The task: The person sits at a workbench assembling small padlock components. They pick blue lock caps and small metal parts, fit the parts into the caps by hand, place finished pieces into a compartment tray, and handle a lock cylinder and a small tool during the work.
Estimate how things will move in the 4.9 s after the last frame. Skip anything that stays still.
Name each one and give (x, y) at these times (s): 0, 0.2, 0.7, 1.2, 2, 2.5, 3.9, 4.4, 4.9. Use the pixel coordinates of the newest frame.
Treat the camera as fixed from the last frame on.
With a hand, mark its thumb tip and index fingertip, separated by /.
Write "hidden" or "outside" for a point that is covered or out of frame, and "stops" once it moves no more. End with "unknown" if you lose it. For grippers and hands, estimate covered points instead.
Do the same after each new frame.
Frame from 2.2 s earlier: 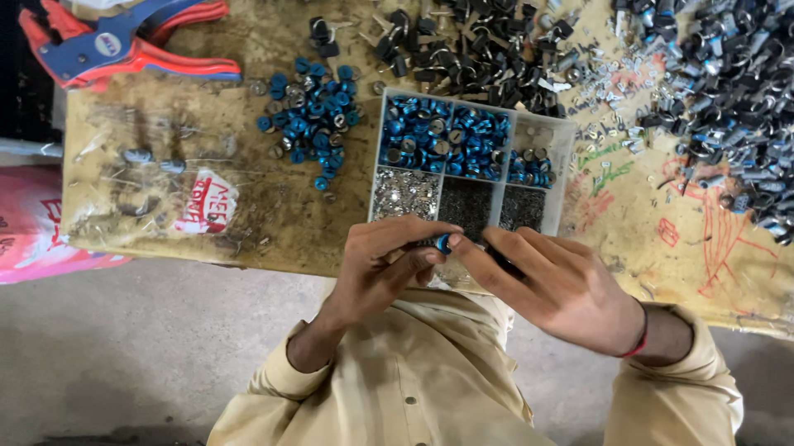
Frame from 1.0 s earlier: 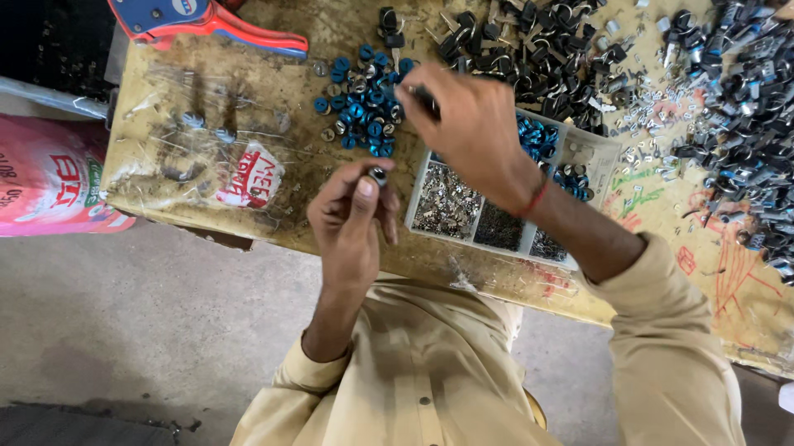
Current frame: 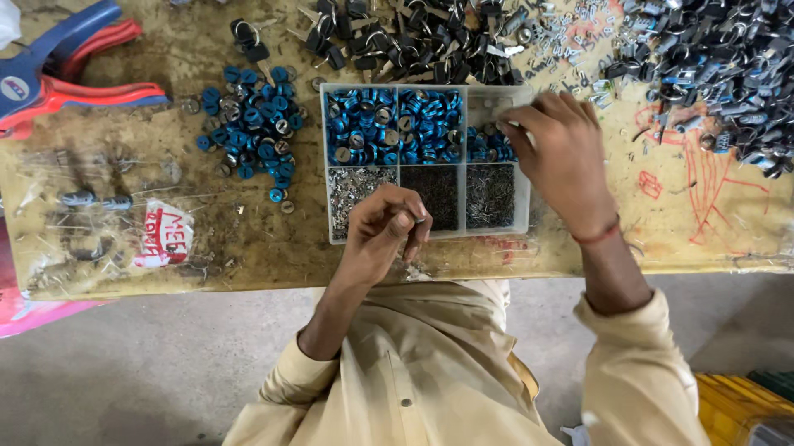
metal lock cylinder core: (418, 219) (421, 222) (423, 222) (419, 221) (422, 224) (422, 226) (436, 241) (425, 241) (450, 233)
black-headed keys on a ring: hidden hidden hidden hidden (591, 166) (591, 166) (591, 166) (591, 166) (623, 175)
blue lock cap: hidden hidden (519, 114) (501, 124) hidden hidden hidden hidden hidden
blue lock cap: hidden hidden hidden hidden hidden (502, 109) (445, 236) (434, 241) (459, 234)
left hand: (404, 217)/(418, 213) (409, 217)/(423, 213) (411, 220)/(426, 218) (410, 219)/(423, 217) (409, 219)/(424, 219) (411, 221)/(426, 221) (425, 241)/(433, 240) (433, 242)/(442, 230) (441, 230)/(461, 227)
right hand: (509, 133)/(510, 122) (502, 126)/(496, 110) (529, 115)/(520, 101) (514, 129)/(513, 116) (480, 98)/(490, 109) (506, 108)/(511, 98) (457, 229)/(455, 233) (447, 240)/(468, 214) (620, 178)/(625, 166)

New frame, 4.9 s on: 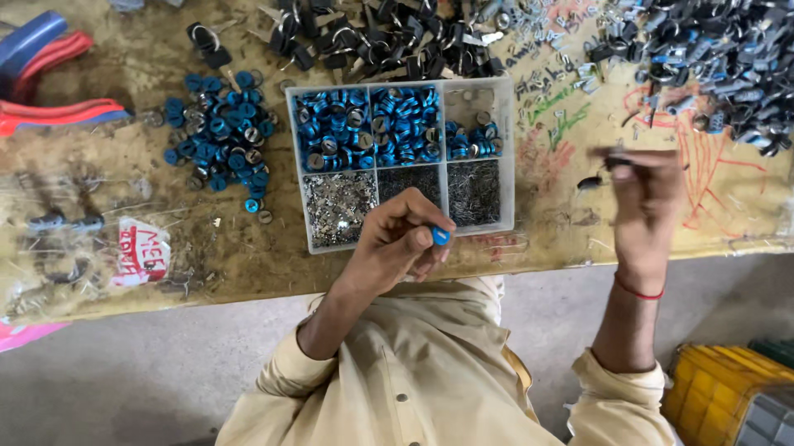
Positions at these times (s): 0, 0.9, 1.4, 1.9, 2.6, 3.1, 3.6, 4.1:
metal lock cylinder core: (431, 235) (428, 270) hidden hidden hidden hidden hidden hidden
blue lock cap: (440, 237) (443, 270) hidden hidden hidden hidden hidden hidden
metal lock cylinder core: hidden hidden hidden hidden (449, 220) (439, 237) (426, 238) (366, 253)
blue lock cap: hidden hidden hidden hidden (467, 218) (453, 236) (443, 236) (376, 257)
black-headed keys on a ring: hidden hidden hidden outside (499, 213) (467, 240) (500, 249) (535, 257)
left hand: (421, 234)/(442, 228) (422, 252)/(419, 197) (388, 222)/(408, 188) (397, 223)/(417, 203) (438, 233)/(459, 193) (449, 250)/(457, 211) (441, 247)/(449, 228) (368, 263)/(386, 242)
right hand: (607, 167)/(612, 154) (490, 268)/(417, 234) unknown

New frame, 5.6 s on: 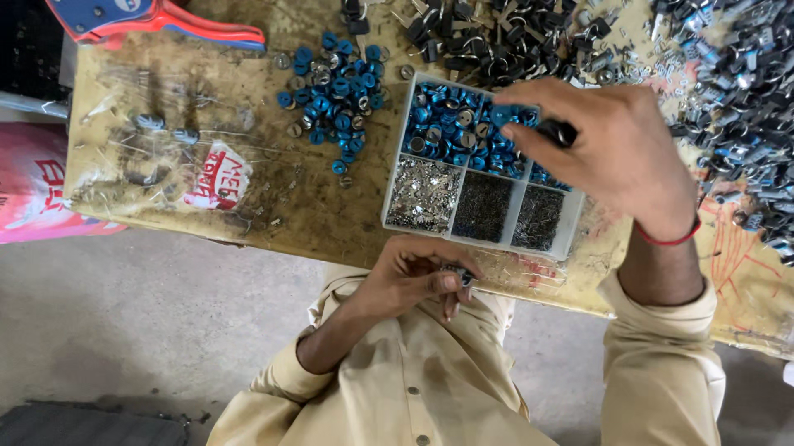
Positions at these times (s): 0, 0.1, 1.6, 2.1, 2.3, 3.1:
metal lock cylinder core: (459, 274) (460, 275) (470, 256) (480, 273) (473, 265) (490, 255)
left hand: (455, 280)/(472, 274) (455, 279)/(473, 273) (473, 258)/(487, 253) (469, 273)/(484, 270) (462, 264)/(476, 261) (482, 258)/(490, 256)
right hand: (513, 133)/(508, 104) (516, 118)/(511, 89) (493, 276)/(494, 268) (569, 159)/(563, 155) (572, 146)/(564, 146) (517, 252)/(513, 254)

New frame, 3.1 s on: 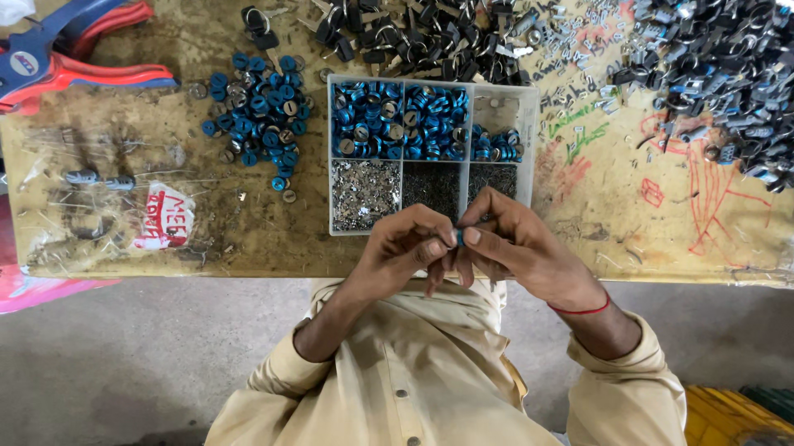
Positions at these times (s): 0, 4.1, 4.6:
left hand: (438, 245)/(447, 241) (434, 220)/(451, 216) (432, 218)/(447, 214)

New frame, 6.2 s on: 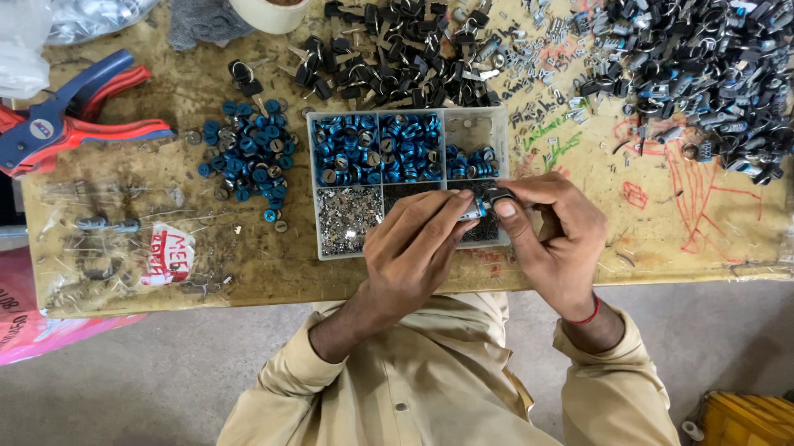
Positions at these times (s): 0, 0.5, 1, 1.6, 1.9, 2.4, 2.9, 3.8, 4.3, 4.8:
metal lock cylinder core: (471, 209) (463, 216) (466, 220) (476, 219) (495, 214) (614, 331) (512, 245) (429, 248) (431, 253) (423, 245)
silver lock housing: (465, 213) (456, 219) (460, 221) (470, 220) (448, 225) (560, 207) hidden hidden hidden hidden
black-headed keys on a ring: (499, 196) (491, 203) (495, 210) (509, 210) (538, 201) (653, 319) (559, 248) (564, 244) (462, 253) hidden
blue lock cap: (481, 206) (473, 213) (476, 217) (487, 218) (513, 209) (634, 326) (526, 247) (440, 253) (444, 259) (438, 246)
left hand: (472, 220)/(466, 194) (457, 228)/(459, 197) (466, 233)/(460, 207) (477, 233)/(469, 206) (444, 224)/(439, 210) (512, 219)/(546, 164) (514, 259)/(524, 233) (430, 254)/(447, 242) (433, 262)/(449, 250) (428, 253)/(442, 224)
right hand: (499, 203)/(512, 191) (495, 208)/(502, 194) (494, 214)/(509, 202) (507, 215)/(522, 202) (533, 202)/(547, 189) (665, 318)/(678, 294) (541, 249)/(560, 236) (570, 247)/(548, 225) (497, 255)/(476, 251) (495, 272)/(455, 245)

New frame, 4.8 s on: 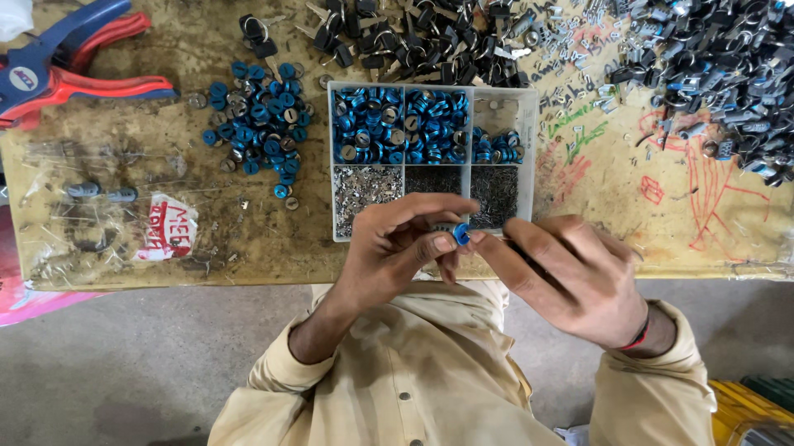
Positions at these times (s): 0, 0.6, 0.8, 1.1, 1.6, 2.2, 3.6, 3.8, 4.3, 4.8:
metal lock cylinder core: (445, 230) (409, 213) (373, 205) (326, 204) (283, 182) (354, 216) (431, 233) (428, 236) (427, 241) (436, 240)
black-headed keys on a ring: hidden hidden hidden hidden hidden (619, 134) (576, 156) stops
blue lock cap: (462, 233) (419, 205) (375, 192) (326, 191) (296, 165) hidden hidden hidden hidden hidden
blue lock cap: hidden hidden hidden hidden hidden hidden hidden (473, 110) (461, 181) (450, 236)
left hand: (450, 240)/(466, 209) (417, 215)/(423, 191) (369, 205)/(367, 176) (320, 198)/(316, 180) (276, 187)/(284, 167) (333, 214)/(351, 205) (412, 229)/(431, 223) (406, 230)/(426, 226) (409, 235)/(425, 235) (418, 244)/(430, 245)
right hand: (517, 263)/(482, 233) (456, 223)/(445, 199) (401, 222)/(394, 182) (364, 225)/(339, 176) (334, 185)/(310, 150) (610, 122)/(614, 84) (463, 117)/(471, 114) (476, 115)/(481, 109) (467, 194)/(460, 171) (461, 234)/(450, 228)

